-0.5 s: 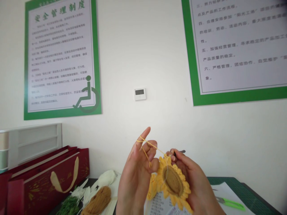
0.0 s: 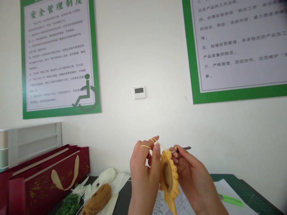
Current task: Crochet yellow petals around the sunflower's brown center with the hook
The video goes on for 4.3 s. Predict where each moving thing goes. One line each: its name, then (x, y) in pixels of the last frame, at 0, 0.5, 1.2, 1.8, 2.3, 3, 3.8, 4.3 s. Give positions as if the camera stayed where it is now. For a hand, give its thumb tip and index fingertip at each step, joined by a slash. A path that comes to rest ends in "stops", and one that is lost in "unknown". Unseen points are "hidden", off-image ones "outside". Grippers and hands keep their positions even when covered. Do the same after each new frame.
crocheted sunflower: (169, 176) (175, 179) (179, 189) (182, 187) (182, 185) (183, 185) (176, 184) (182, 184)
dark-handled crochet hook: (180, 149) (185, 149) (196, 152) (225, 165) (203, 193) (220, 181) (209, 154) (212, 165)
yellow yarn strand: (152, 141) (155, 142) (155, 144) (156, 144) (156, 145) (153, 146) (155, 146) (159, 150)
left hand: (159, 146)/(162, 145) (174, 159)/(162, 137) (176, 161)/(164, 139) (179, 159)/(166, 139) (179, 158)/(165, 140) (181, 160)/(163, 141) (176, 158)/(165, 144) (181, 159)/(174, 150)
right hand: (176, 146)/(176, 153) (180, 145)/(178, 155) (186, 152)/(185, 153) (198, 159)/(194, 160) (191, 171)/(185, 178) (188, 167)/(188, 166) (197, 153)/(191, 159) (189, 159)/(188, 163)

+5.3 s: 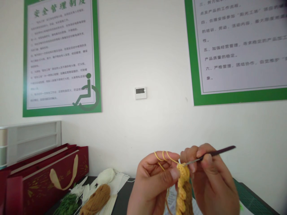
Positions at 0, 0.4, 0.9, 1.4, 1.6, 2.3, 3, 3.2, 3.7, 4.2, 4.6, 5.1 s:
crocheted sunflower: (184, 191) (187, 190) (183, 190) (181, 195) (181, 193) (180, 191) (182, 190) (182, 191) (174, 191) (182, 191) (180, 187) (176, 185)
dark-handled crochet hook: (209, 155) (210, 159) (201, 154) (226, 164) (228, 175) (224, 178) (211, 193) (219, 187) (222, 173) (201, 195) (208, 183) (206, 189)
yellow yarn strand: (164, 156) (160, 147) (154, 144) (156, 146) (156, 146) (155, 145) (153, 145) (153, 145) (152, 148) (146, 145) (151, 144) (150, 143)
left hand: (182, 169)/(176, 157) (183, 163)/(169, 145) (182, 163)/(160, 137) (179, 165)/(164, 142) (178, 165)/(164, 142) (175, 163)/(164, 141) (176, 161)/(162, 141) (177, 163)/(162, 141) (176, 165)/(160, 143) (182, 165)/(150, 137) (179, 160)/(156, 138) (178, 158)/(155, 138)
right hand: (205, 155)/(200, 162) (193, 159)/(190, 160) (191, 155)/(188, 158) (201, 165)/(198, 165) (199, 169)/(197, 168) (198, 171)/(197, 170) (194, 181)/(192, 177) (197, 177)/(197, 174) (200, 169)/(198, 168) (191, 183)/(188, 182) (187, 172)/(188, 168) (187, 172)/(184, 171)

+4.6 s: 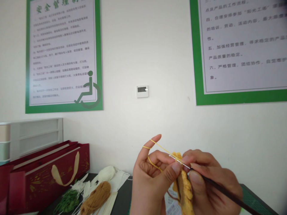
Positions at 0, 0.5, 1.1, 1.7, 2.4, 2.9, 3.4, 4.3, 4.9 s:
crocheted sunflower: (184, 188) (179, 185) (174, 188) (176, 191) (178, 190) (178, 191) (179, 196) (179, 194) (178, 197)
dark-handled crochet hook: (213, 184) (211, 190) (231, 177) (191, 152) (193, 153) (190, 182) (203, 157) (207, 158) (208, 157)
yellow yarn strand: (153, 142) (152, 142) (158, 145) (158, 145) (151, 141) (151, 141) (162, 148) (162, 148) (167, 154)
left hand: (183, 160)/(159, 137) (181, 158)/(157, 136) (176, 160)/(164, 141) (181, 162)/(167, 143) (178, 159)/(158, 136) (184, 164)/(159, 136) (186, 176)/(171, 146) (185, 174)/(172, 146) (184, 181)/(178, 155)
right hand: (190, 172)/(192, 168) (191, 172)/(188, 171) (194, 166)/(190, 165) (187, 147)/(187, 168) (188, 152)/(183, 159) (180, 170)/(180, 179) (203, 155)/(197, 166) (196, 157)/(194, 165) (207, 153)/(203, 169)

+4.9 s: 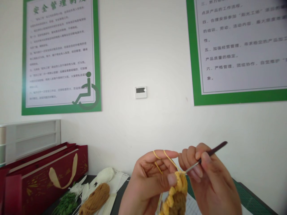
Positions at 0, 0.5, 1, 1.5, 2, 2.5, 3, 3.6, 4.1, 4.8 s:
crocheted sunflower: (177, 196) (183, 192) (180, 194) (181, 193) (181, 193) (182, 192) stops
dark-handled crochet hook: (205, 156) (220, 184) (208, 154) (223, 159) (226, 159) (233, 166) (229, 163) (229, 163) (226, 163) (218, 158)
yellow yarn strand: (165, 153) (164, 147) (166, 152) (166, 152) (166, 152) (165, 151) stops
left hand: (182, 179)/(176, 155) (189, 175)/(174, 144) (187, 174)/(177, 152) (188, 175)/(177, 153) (188, 174)/(177, 153) (186, 171)/(175, 151) stops
right hand: (204, 153)/(200, 167) (186, 167)/(187, 168) (206, 157)/(199, 160) (214, 165)/(204, 164) (213, 164)/(205, 164) (210, 167)/(204, 165) (209, 167)/(202, 165) (210, 166)/(204, 164) (207, 165)/(200, 164) (207, 159)/(200, 162)

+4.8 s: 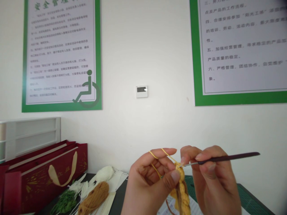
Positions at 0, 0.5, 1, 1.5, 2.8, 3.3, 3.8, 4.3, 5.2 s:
crocheted sunflower: (182, 191) (180, 190) (181, 190) (180, 188) (174, 190) (175, 191) (177, 192) (182, 192) (179, 189)
dark-handled crochet hook: (220, 159) (233, 167) (225, 164) (208, 182) (200, 152) (205, 154) (203, 154) (213, 156) (197, 154)
yellow yarn strand: (164, 151) (162, 150) (163, 150) (159, 148) (163, 149) (163, 149) (165, 150) (170, 154) (166, 151)
left hand: (188, 172)/(175, 152) (185, 169)/(173, 151) (186, 170)/(174, 152) (182, 165)/(169, 147) (182, 168)/(174, 150) (180, 166)/(172, 148) (183, 169)/(175, 152) (188, 169)/(182, 164) (183, 163)/(177, 154)
right hand: (208, 160)/(201, 162) (208, 167)/(202, 164) (205, 164)/(200, 164) (183, 170)/(185, 171) (193, 148)/(188, 162) (194, 149)/(192, 164) (193, 148)/(193, 165) (196, 149)/(198, 166) (191, 148)/(190, 165)

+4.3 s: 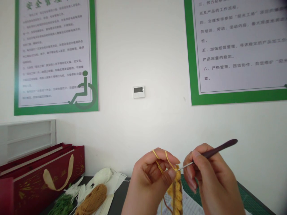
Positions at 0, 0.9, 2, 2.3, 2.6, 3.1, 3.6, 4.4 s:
crocheted sunflower: (177, 192) (174, 190) (171, 193) (168, 197) (167, 198) (170, 200) (165, 186) (167, 194)
dark-handled crochet hook: (207, 155) (192, 153) (198, 151) (201, 151) (217, 157) (193, 202) (183, 188) (212, 154)
yellow yarn strand: (166, 155) (162, 151) (160, 152) (161, 153) (161, 153) (160, 150) (155, 148) (161, 154)
left hand: (183, 169)/(178, 164) (178, 163)/(173, 154) (178, 166)/(170, 152) (178, 168)/(171, 154) (176, 167)/(171, 156) (176, 166)/(168, 150) (173, 158)/(164, 147) (174, 164)/(170, 159)
right hand: (192, 148)/(193, 165) (187, 147)/(186, 165) (188, 152)/(183, 155) (193, 154)/(186, 155) (193, 160)/(188, 161) (175, 174)/(170, 177) (177, 167)/(171, 172) (189, 155)/(188, 160)

